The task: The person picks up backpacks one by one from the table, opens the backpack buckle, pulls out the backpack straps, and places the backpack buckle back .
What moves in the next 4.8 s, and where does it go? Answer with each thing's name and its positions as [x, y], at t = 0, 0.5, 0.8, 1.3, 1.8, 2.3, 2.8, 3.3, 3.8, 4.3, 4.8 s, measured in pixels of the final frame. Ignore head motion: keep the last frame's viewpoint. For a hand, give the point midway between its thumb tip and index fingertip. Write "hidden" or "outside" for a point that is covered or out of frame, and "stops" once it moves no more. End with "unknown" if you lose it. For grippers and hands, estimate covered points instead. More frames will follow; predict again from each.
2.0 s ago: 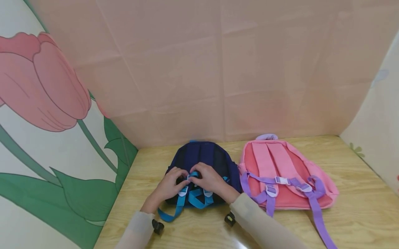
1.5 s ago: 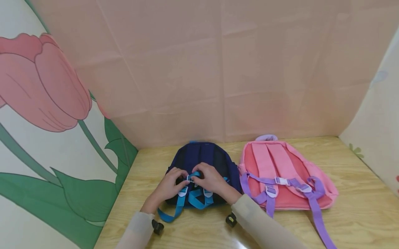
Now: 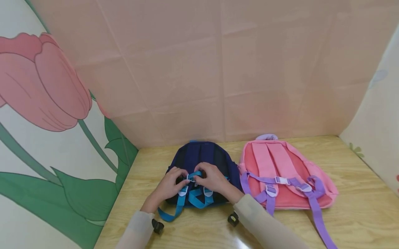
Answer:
right hand: [202, 176] [199, 176] [200, 178] [200, 177] [200, 178] [201, 177] [202, 177] [204, 176] [209, 176] [210, 180] [207, 181]

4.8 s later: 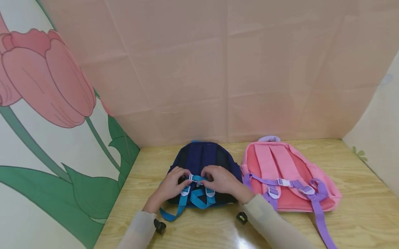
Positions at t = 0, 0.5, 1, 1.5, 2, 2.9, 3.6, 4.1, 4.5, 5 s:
right hand: [209, 181] [203, 181] [202, 180] [202, 179] [202, 179] [209, 181] [212, 182] [214, 182] [215, 182] [217, 182]

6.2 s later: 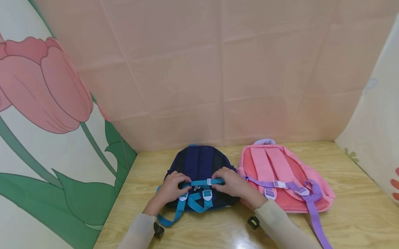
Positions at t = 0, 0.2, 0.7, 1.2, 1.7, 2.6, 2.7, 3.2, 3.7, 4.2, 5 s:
teal chest strap with white buckle: [204, 183] [205, 182] [208, 182] [212, 185] [212, 185] [215, 186] [215, 187] [209, 185] stops
left hand: [198, 186] [198, 186] [199, 186] [200, 186] [200, 187] [202, 187] [202, 186] [211, 180] [227, 177] [245, 177] [280, 183]
right hand: [220, 185] [221, 185] [225, 185] [228, 186] [230, 186] [232, 188] [232, 188] [238, 181] [255, 178] [273, 180] [290, 187]

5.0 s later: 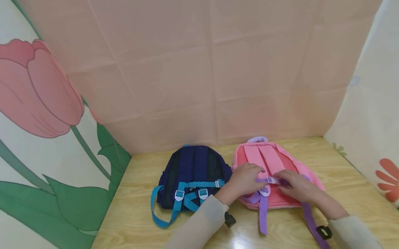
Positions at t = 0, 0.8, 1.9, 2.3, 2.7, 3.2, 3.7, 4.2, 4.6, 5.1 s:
purple chest strap with white buckle: [271, 181] [275, 178] [275, 176] [275, 177] [275, 176] [274, 176] [271, 175] [269, 174] stops

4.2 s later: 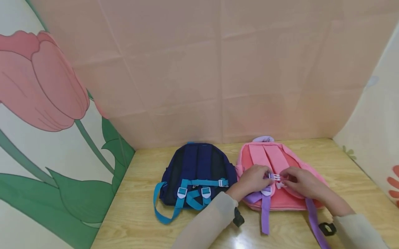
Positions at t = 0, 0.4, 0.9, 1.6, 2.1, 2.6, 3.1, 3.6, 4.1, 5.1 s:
right hand: [288, 180] [284, 178] [284, 179] [281, 177] stops

